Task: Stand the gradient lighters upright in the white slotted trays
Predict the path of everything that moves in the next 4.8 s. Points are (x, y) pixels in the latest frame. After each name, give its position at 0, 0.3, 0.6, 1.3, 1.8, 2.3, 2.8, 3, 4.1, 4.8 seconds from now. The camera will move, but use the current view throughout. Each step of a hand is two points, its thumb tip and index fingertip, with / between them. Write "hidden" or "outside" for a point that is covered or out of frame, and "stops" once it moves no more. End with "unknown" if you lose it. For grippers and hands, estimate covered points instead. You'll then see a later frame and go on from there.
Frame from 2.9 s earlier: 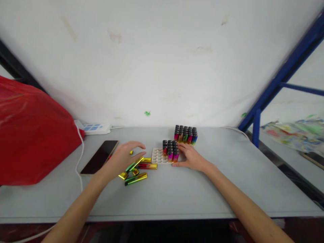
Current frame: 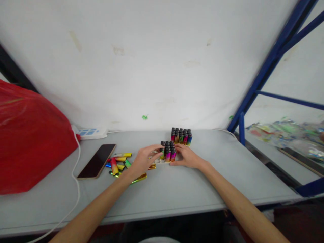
silver-gold gradient lighter: hidden hidden hidden (142, 159) (147, 144) (147, 151) (157, 150) (163, 156) stops
silver-gold gradient lighter: (123, 155) (123, 155) (123, 155) (123, 155) (123, 155) (123, 155) (123, 155) (123, 155) hidden (142, 143)
left hand: (163, 153)/(164, 150) (163, 153)/(165, 149) (164, 156)/(167, 144) (139, 160)/(137, 159) (150, 136)/(152, 141) (149, 146)/(147, 153) (161, 152)/(161, 151) (163, 155)/(166, 153) unknown

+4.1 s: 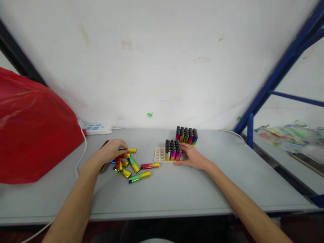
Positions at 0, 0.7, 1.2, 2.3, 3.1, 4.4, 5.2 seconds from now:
silver-gold gradient lighter: hidden (148, 141) (147, 148) (146, 145) (161, 146) stops
red-gold gradient lighter: (150, 165) (150, 165) (150, 165) (150, 165) (150, 165) (150, 143) (150, 145)

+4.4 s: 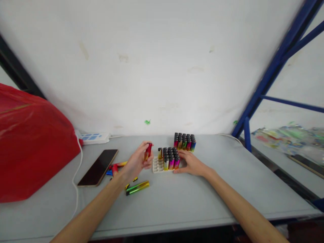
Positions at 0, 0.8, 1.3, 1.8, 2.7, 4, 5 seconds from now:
red-gold gradient lighter: (148, 152) (148, 153) (160, 157) (161, 155) (161, 155) (161, 155) hidden
green-gold gradient lighter: (138, 188) (138, 188) (138, 188) (138, 188) (149, 152) (159, 157) (161, 156)
left hand: (151, 144)/(153, 147) (153, 150)/(153, 151) (162, 157)/(163, 154) (149, 178)/(149, 172) (154, 143)/(154, 151) (160, 155)/(160, 153) (131, 167)/(131, 154)

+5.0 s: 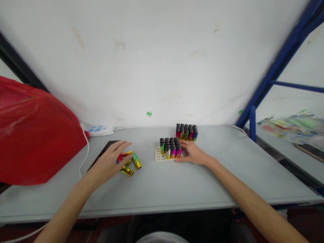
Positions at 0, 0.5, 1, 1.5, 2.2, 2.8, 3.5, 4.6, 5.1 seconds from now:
blue-gold gradient lighter: (122, 162) (117, 160) (125, 162) (121, 161) (117, 144) (150, 147) (152, 147) (163, 150) (163, 150)
left hand: (133, 157)/(133, 145) (145, 162)/(147, 149) (131, 150)/(132, 140) (125, 152)/(125, 150) (119, 138)/(119, 137) (158, 141)/(152, 151) (158, 144)/(156, 147) (156, 147)/(152, 143) (125, 169)/(127, 163)

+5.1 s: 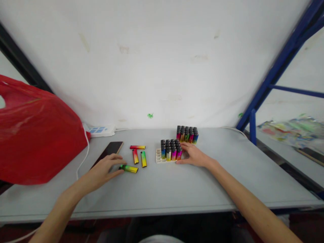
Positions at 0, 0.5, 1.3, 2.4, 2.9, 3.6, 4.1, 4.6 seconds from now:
green-gold gradient lighter: (129, 168) (136, 150) (153, 151) (162, 157) stops
red-gold gradient lighter: (136, 157) (136, 157) (136, 157) hidden (134, 157) (146, 144) (149, 150) (148, 146)
left hand: (126, 169)/(128, 164) (138, 144)/(139, 143) (155, 147)/(154, 155) (152, 149)/(149, 147) (138, 153)/(133, 148) (150, 137)/(153, 142) (152, 144)/(150, 153) (154, 141)/(153, 144)

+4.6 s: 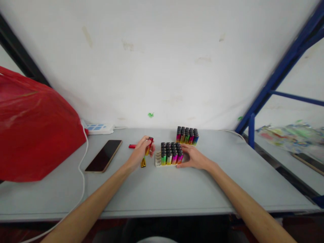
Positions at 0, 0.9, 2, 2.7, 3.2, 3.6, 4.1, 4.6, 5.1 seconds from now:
red-gold gradient lighter: (149, 146) (156, 148) stops
red-gold gradient lighter: (133, 146) (133, 146) (137, 146) (142, 141) (149, 147) (149, 147) (152, 149) (158, 151) (158, 151)
left hand: (154, 141)/(152, 144) (159, 146)/(159, 144) (137, 145)/(138, 140) (144, 133)/(145, 134) (157, 146)/(151, 154) (156, 144)/(151, 152) (156, 144)/(156, 146) (160, 151)/(161, 148) (145, 149)/(136, 150)

